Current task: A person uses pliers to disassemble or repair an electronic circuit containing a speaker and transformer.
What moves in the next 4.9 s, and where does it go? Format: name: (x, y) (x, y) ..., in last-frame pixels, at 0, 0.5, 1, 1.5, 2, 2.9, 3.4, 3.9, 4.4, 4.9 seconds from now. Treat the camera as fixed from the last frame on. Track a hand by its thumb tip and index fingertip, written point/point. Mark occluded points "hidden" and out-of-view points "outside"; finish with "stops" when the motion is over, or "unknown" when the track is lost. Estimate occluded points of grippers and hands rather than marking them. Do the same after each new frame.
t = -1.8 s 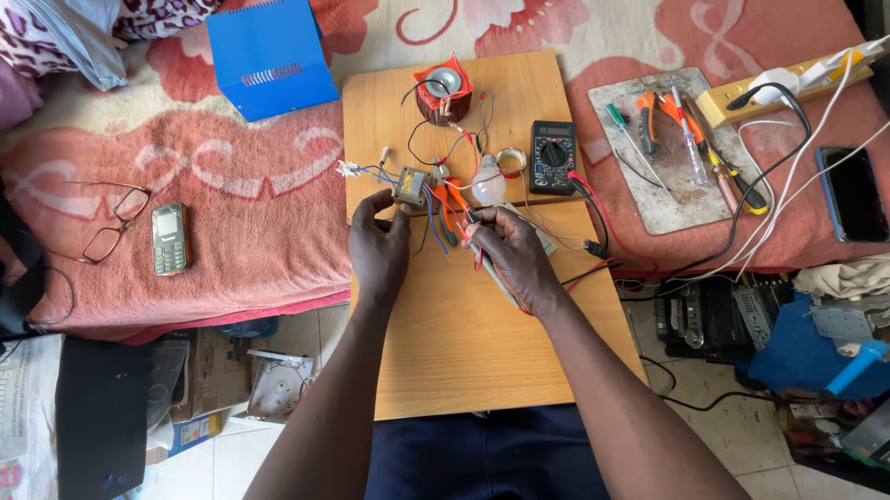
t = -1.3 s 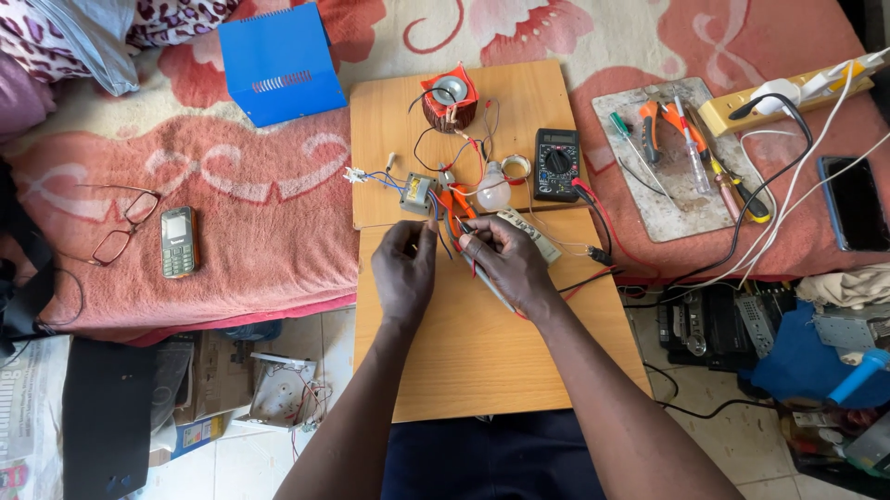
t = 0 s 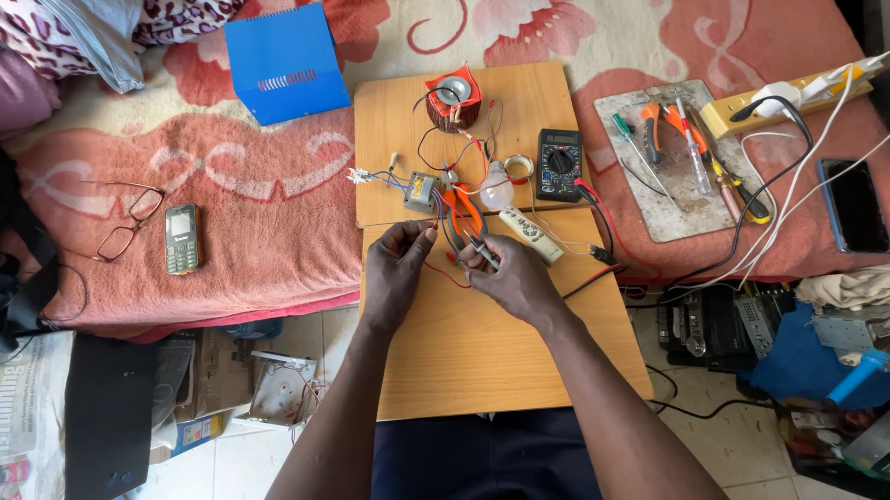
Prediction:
red-tipped multimeter probe: (470, 264) (467, 261) (468, 262) (474, 275) (472, 276) (472, 277) (473, 278) (475, 279) (477, 280) (483, 285)
black-tipped multimeter probe: (484, 251) (496, 245) (494, 246) (483, 241) (462, 255) (460, 255) (460, 256) (474, 253) (485, 242) (481, 244)
left hand: (434, 229)/(434, 227) (436, 235)/(439, 233) (441, 244)/(441, 245) (437, 247)/(436, 253) (436, 250)/(438, 251) (436, 248)/(437, 250) (436, 248)/(437, 249) (436, 251)/(434, 253) (440, 251)/(439, 251) (448, 249)/(448, 253)
right hand: (466, 274)/(463, 259) (464, 270)/(468, 250) (461, 268)/(464, 247) (483, 239)/(477, 233) (470, 265)/(466, 255) (469, 263)/(468, 254) (469, 266)/(468, 257) (481, 260)/(479, 252) (490, 245)/(486, 241) (487, 248)/(484, 242)

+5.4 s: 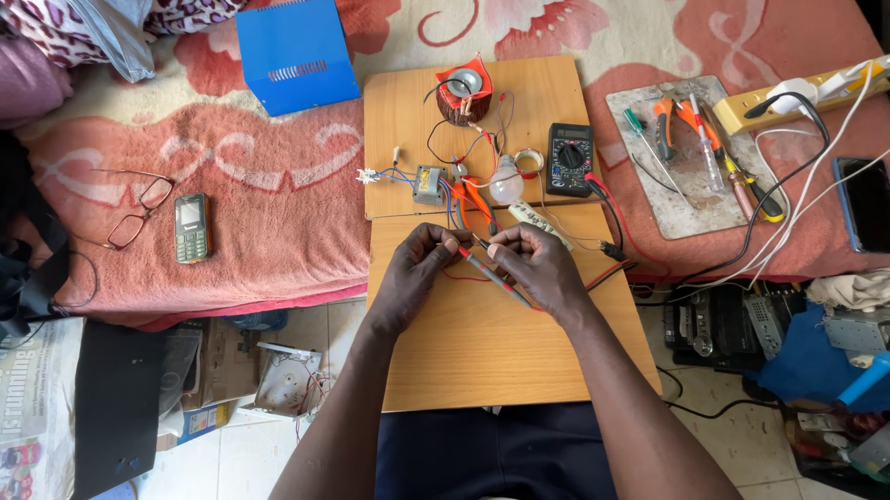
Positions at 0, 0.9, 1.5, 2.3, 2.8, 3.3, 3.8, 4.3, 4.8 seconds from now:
red-tipped multimeter probe: (489, 274) (482, 267) (483, 267) (475, 261) (501, 256) (516, 227) (522, 213) (519, 221) (509, 222)
black-tipped multimeter probe: (485, 246) (482, 247) (483, 244) (486, 254) (497, 238) (498, 234) (504, 222) (497, 229) (494, 229)
left hand: (453, 241)/(455, 243) (444, 239)/(444, 242) (443, 239)/(443, 241) (440, 237)/(440, 239) (449, 239)/(454, 230) (475, 252)/(473, 239) (471, 245)/(468, 244) stops
right hand: (491, 250)/(492, 242) (489, 253)/(492, 246) (490, 250)/(493, 246) (477, 271)/(483, 248) (491, 253)/(494, 241) (469, 241)/(474, 227) (484, 232)/(486, 221) (472, 242)/(478, 221) (474, 236)/(476, 223)

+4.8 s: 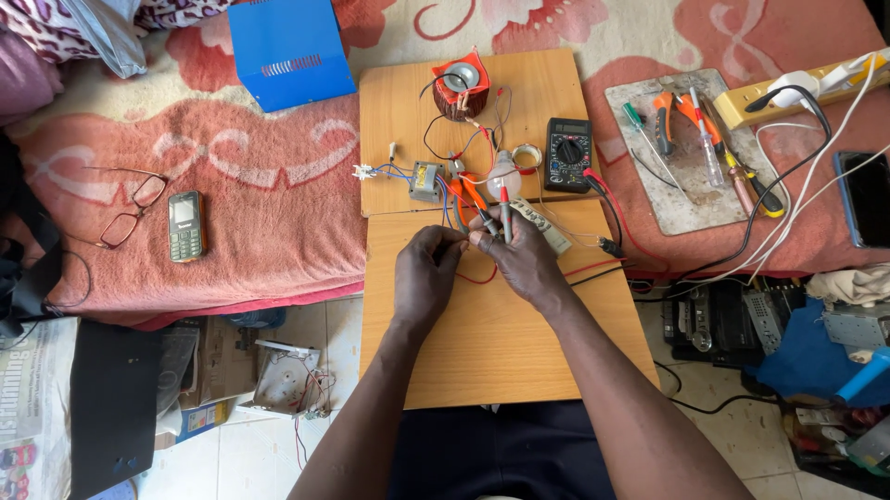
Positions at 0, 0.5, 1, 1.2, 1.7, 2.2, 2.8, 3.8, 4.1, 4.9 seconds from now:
left hand: (465, 243)/(463, 238) (461, 234)/(461, 239) (464, 235)/(464, 244) (468, 239)/(467, 239) (467, 243)/(466, 239) (467, 239)/(467, 239) (460, 238)/(460, 236) (473, 225)/(464, 240) (464, 225)/(465, 236) (472, 225)/(466, 239)

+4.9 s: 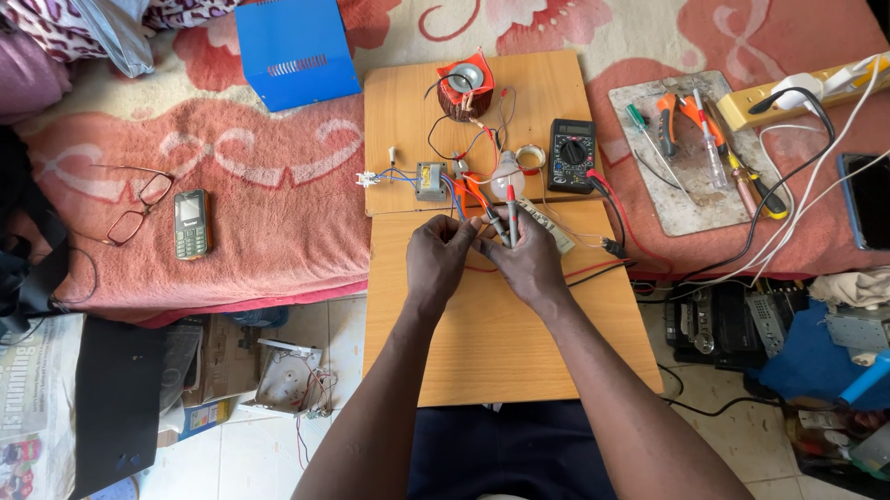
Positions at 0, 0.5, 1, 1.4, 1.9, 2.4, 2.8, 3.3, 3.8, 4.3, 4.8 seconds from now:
left hand: (477, 224)/(470, 239) (467, 223)/(472, 234) (480, 223)/(473, 237) (469, 222)/(476, 232) (470, 221)/(472, 233) (475, 223)/(475, 237) (477, 224)/(476, 238) (455, 218)/(464, 222) (447, 230)/(440, 211) (462, 229)/(464, 220) (470, 233)/(477, 223)
right hand: (471, 238)/(484, 215) (476, 240)/(480, 221) (468, 236)/(484, 216) (467, 241)/(478, 217) (488, 231)/(482, 218) (463, 237)/(483, 212) (462, 238)/(478, 214) (477, 229)/(483, 217) (490, 225)/(490, 215) (495, 227)/(494, 210) (486, 231)/(490, 224)

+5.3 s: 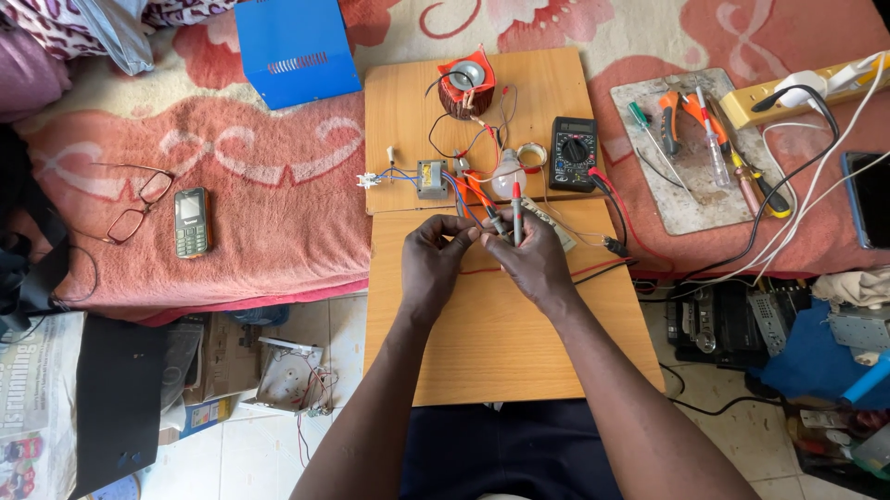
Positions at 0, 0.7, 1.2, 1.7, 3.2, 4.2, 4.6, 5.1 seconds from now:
red-tipped multimeter probe: (517, 215) (510, 217) (509, 216) (514, 215) (505, 217) (545, 208) (516, 211) (522, 208)
black-tipped multimeter probe: (499, 225) (495, 229) (496, 224) (501, 223) (494, 225) (534, 211) (502, 215) (508, 214)
left hand: (475, 233)/(472, 226) (480, 230)/(472, 228) (467, 227)/(451, 199) (474, 220)/(462, 221) (475, 223)/(466, 220) (470, 218)/(466, 219) (467, 211)/(470, 221) (475, 217)/(471, 223)
right hand: (482, 239)/(488, 222) (472, 239)/(484, 218) (479, 231)/(481, 217) (467, 241)/(484, 215) (482, 230)/(484, 218) (522, 217)/(522, 204) (502, 219)/(507, 202) (495, 221)/(494, 213)

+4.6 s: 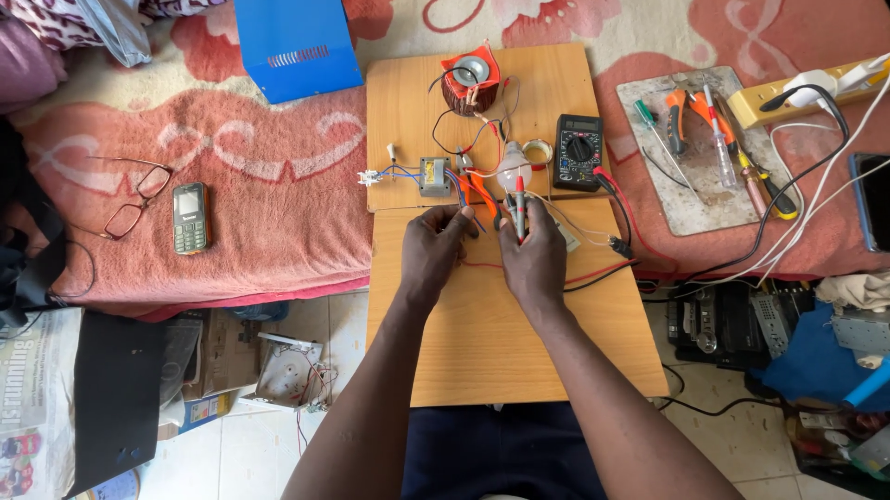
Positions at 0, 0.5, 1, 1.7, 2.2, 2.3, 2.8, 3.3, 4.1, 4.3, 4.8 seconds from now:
red-tipped multimeter probe: (520, 210) (527, 207) (524, 216) (540, 218) (520, 225) (516, 225) (517, 222) (526, 218) stops
black-tipped multimeter probe: (506, 214) (512, 213) (514, 221) (524, 219) (506, 230) (502, 230) (504, 228) (514, 222) stops
left hand: (471, 210)/(474, 220) (479, 216)/(475, 222) (467, 202)/(471, 216) (469, 247)/(466, 225) (476, 248)/(476, 233) (475, 245)/(474, 231) (482, 246)/(477, 244) (478, 236)/(471, 244) (453, 174)/(424, 185) (453, 183)/(419, 180) (441, 186)/(408, 145)
right hand: (507, 218)/(512, 201) (499, 220)/(498, 211) (494, 235)/(498, 219) (508, 225)/(512, 212) (486, 243)/(493, 218) (487, 240)/(491, 218) (488, 234)/(493, 216) (498, 223)/(499, 215) stops

